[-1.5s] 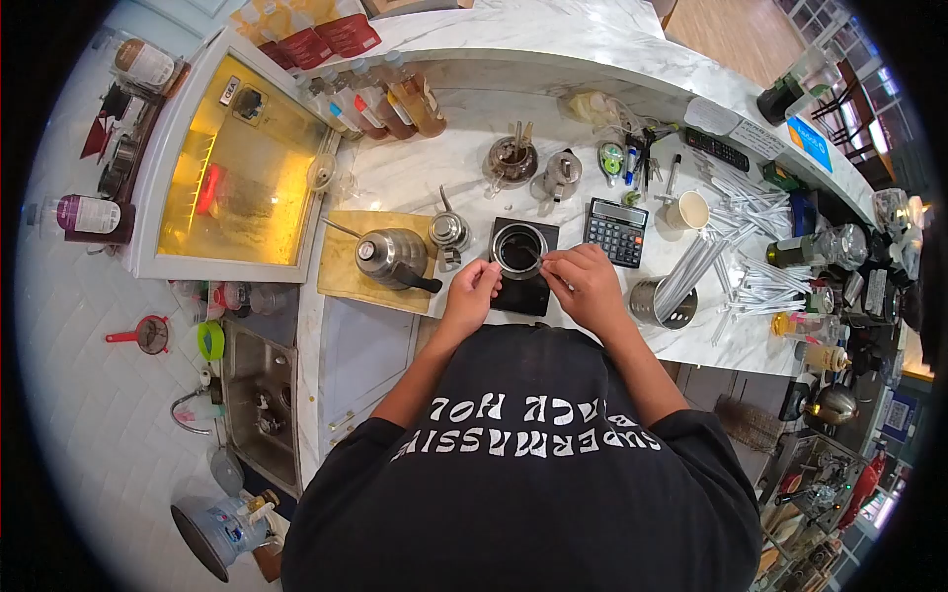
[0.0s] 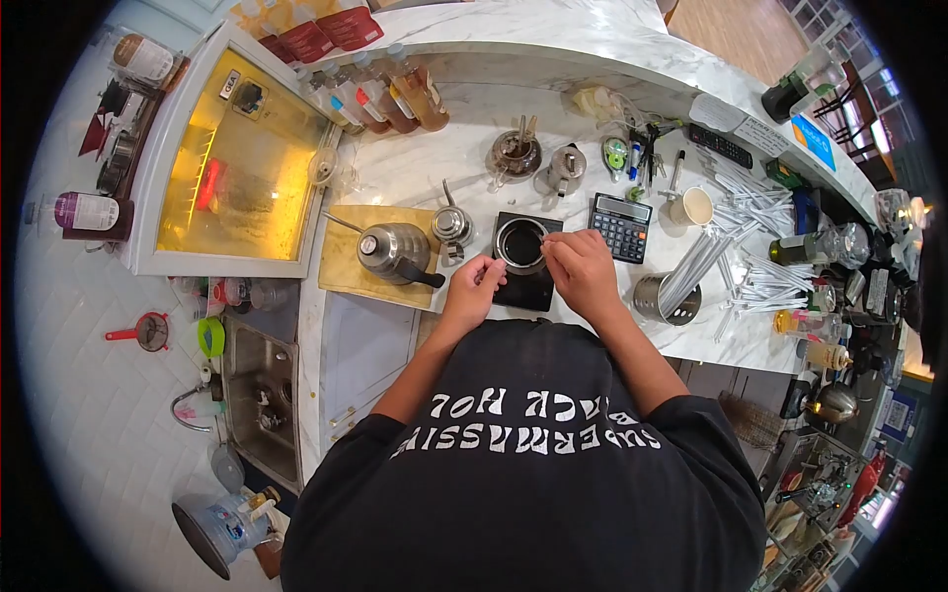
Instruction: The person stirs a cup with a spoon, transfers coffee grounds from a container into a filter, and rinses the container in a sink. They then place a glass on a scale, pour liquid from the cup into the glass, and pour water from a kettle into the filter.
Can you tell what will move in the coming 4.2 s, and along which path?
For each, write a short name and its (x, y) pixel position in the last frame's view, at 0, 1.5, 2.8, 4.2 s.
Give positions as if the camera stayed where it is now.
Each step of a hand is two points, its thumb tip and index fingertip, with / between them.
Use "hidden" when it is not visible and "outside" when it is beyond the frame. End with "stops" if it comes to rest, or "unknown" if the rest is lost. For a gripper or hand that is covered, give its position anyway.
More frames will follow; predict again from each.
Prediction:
metal spoon: (545, 244) (546, 248) (610, 166) (589, 158)
right hand: (548, 249)/(552, 248) (552, 255)/(556, 251) (634, 164)/(633, 175) (612, 147)/(618, 158)

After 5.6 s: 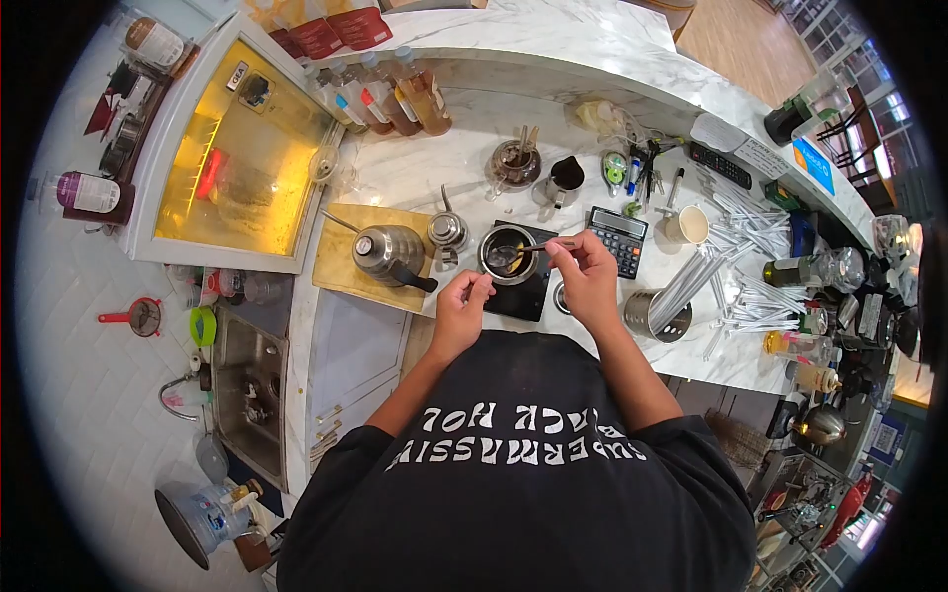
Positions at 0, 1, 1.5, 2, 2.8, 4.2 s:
round steel coffee filter: (508, 253) (508, 251) (510, 253) (514, 258) (515, 260) (575, 157)
metal spoon: (539, 247) (537, 253) (538, 267) (554, 261) (556, 260) (635, 203)
steel filter press disc: (508, 256) (508, 253) (509, 256) (515, 256) (516, 256) (572, 160)
left hand: (487, 274)/(489, 284) (488, 272)/(491, 282) (488, 272)/(490, 284) (486, 270)/(487, 282) (486, 266)/(487, 276) (551, 162)/(543, 176)
right hand: (551, 242)/(552, 246) (541, 257)/(550, 253) (544, 272)/(555, 272) (569, 267)/(572, 263) (566, 269)/(573, 267) (673, 211)/(672, 221)

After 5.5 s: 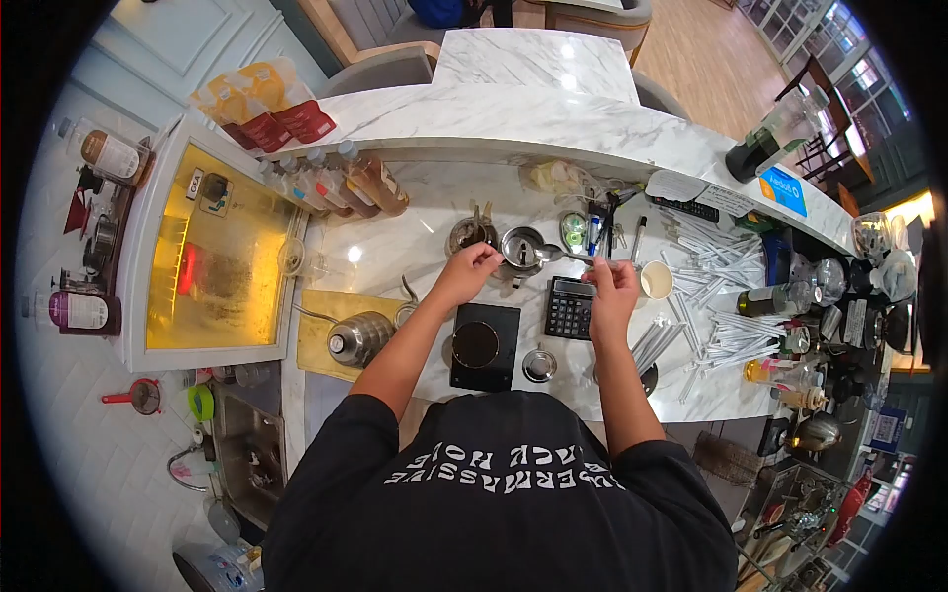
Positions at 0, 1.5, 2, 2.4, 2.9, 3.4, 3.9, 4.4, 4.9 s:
glass of dark coffee: (474, 345) (474, 345) (474, 345) (471, 346) (475, 347) (453, 365) (362, 423) (281, 442) (262, 423)
left hand: (498, 255)/(496, 260) (434, 356)/(433, 348) (425, 384)/(423, 376) (411, 403)/(411, 396) (406, 408)/(405, 401) (405, 420)/(404, 413) (345, 448)/(344, 442) (282, 476)/(281, 470) (269, 489)/(270, 484)
right hand: (600, 255)/(601, 265) (551, 250)/(558, 230) (484, 373)/(498, 329) (468, 372)/(467, 315) (470, 369)/(470, 316) (451, 392)/(443, 332) (368, 446)/(332, 398) (286, 464)/(253, 425) (263, 442)/(241, 410)

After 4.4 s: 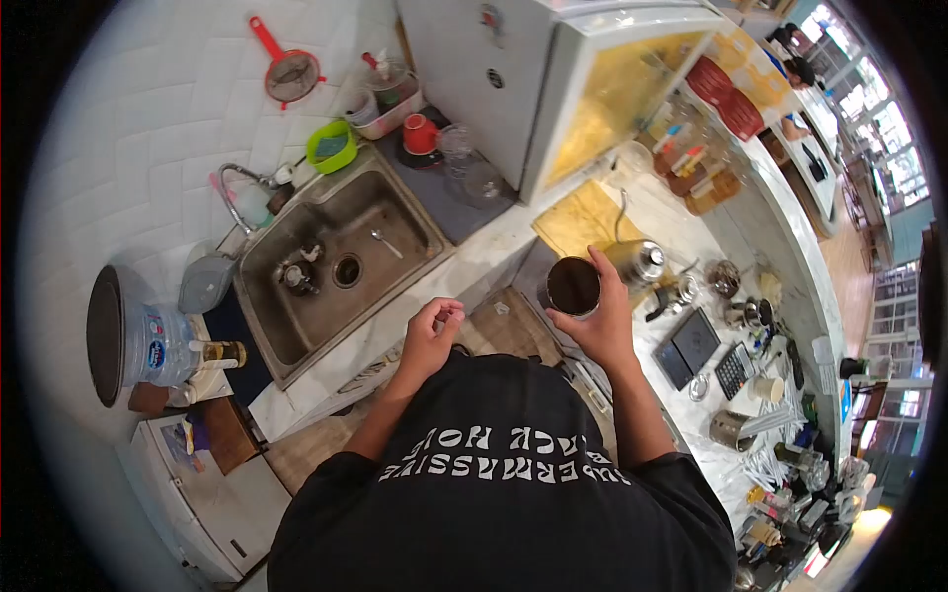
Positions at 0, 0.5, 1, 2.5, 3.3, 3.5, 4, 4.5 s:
glass of dark coffee: (573, 286) (506, 240) (504, 225) stops
left hand: (460, 311)/(458, 304) (390, 308)/(390, 303) (379, 295)/(380, 292) (469, 285)/(470, 278) (591, 300)/(588, 294) (546, 249)/(542, 246) (485, 178)/(471, 163) (488, 183)/(477, 154)
right hand: (555, 311)/(591, 245) (489, 258)/(516, 208) (491, 238)/(513, 196) (546, 320)/(577, 289) (620, 308)/(629, 280) (609, 293)/(620, 266) (572, 259)/(587, 234) (519, 246)/(539, 209)

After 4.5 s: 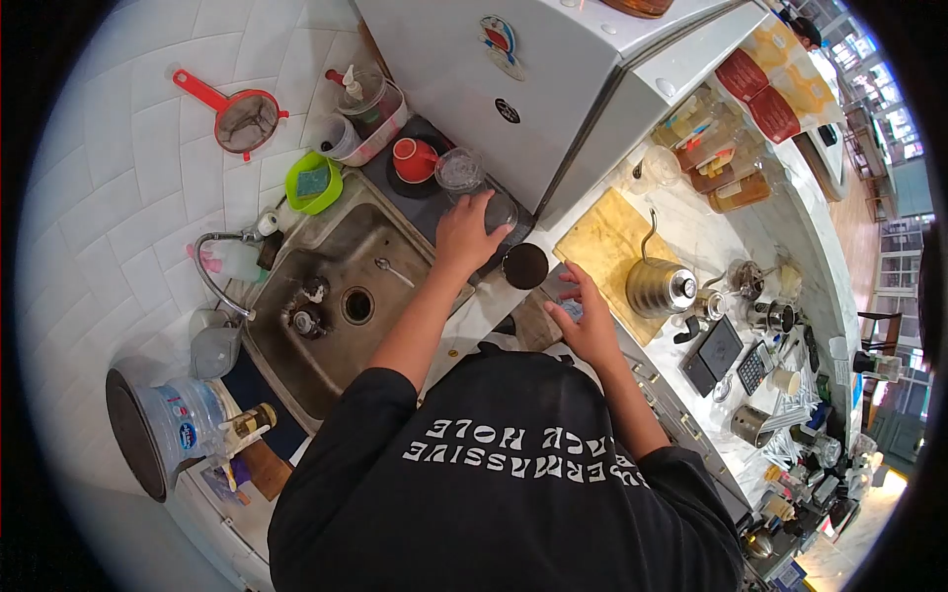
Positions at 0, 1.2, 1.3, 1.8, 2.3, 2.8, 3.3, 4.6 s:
clear ribbed glass: (496, 216) (440, 264) (453, 275) (555, 327) (664, 356) (746, 393) (762, 388) (760, 376)
left hand: (505, 225)/(488, 189) (429, 293)/(402, 260) (439, 308)/(415, 270) (534, 358)/(524, 303) (654, 379)/(659, 329) (720, 394)/(721, 366) (693, 355)/(685, 345) (698, 357)/(692, 348)
right hand: (549, 305)/(569, 259) (547, 301)/(566, 257) (548, 299)/(566, 256) (593, 335)/(597, 280) (688, 382)/(715, 329) (753, 414)/(779, 387) (763, 396)/(785, 380) (757, 386)/(780, 360)

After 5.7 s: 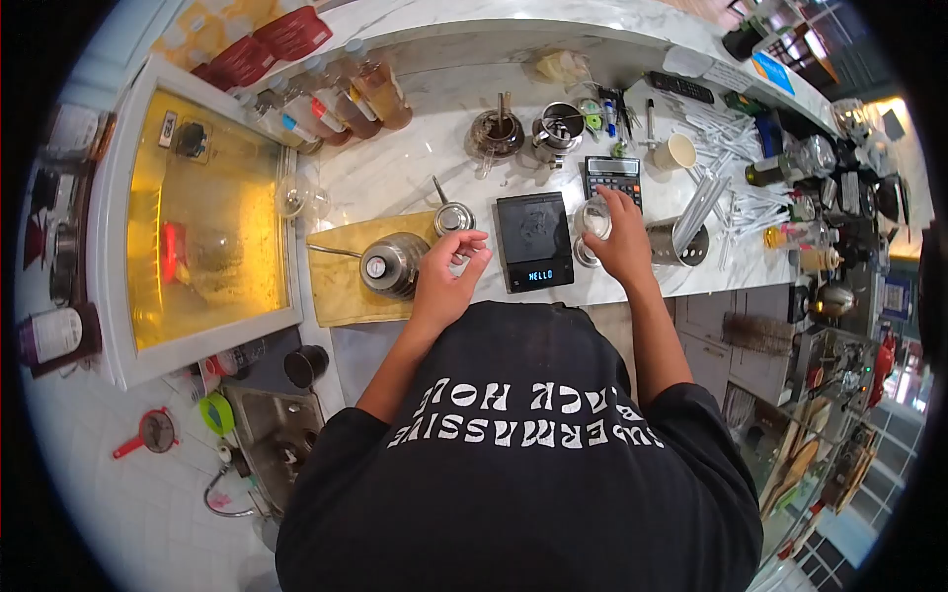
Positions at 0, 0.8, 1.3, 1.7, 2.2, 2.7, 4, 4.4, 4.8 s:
metal spoon: hidden hidden hidden hidden hidden hidden (583, 125) (591, 119) (604, 112)
clear ribbed glass: (594, 221) (613, 279) (611, 283) (569, 238) (539, 235) (544, 228) stops
left hand: (485, 250)/(480, 234) (519, 273)/(517, 254) (508, 288)/(505, 270) (492, 285)/(491, 268) (484, 277)/(479, 261) (493, 233)/(489, 219) (540, 136)/(536, 143) (539, 127)/(536, 135) (540, 126)/(538, 136)
right hand: (589, 231)/(600, 184) (601, 288)/(633, 253) (595, 291)/(643, 262) (555, 260)/(595, 211) (533, 253)/(557, 200) (561, 253)/(606, 195) (588, 119)/(584, 115) (598, 124)/(595, 115) (611, 127)/(610, 114)

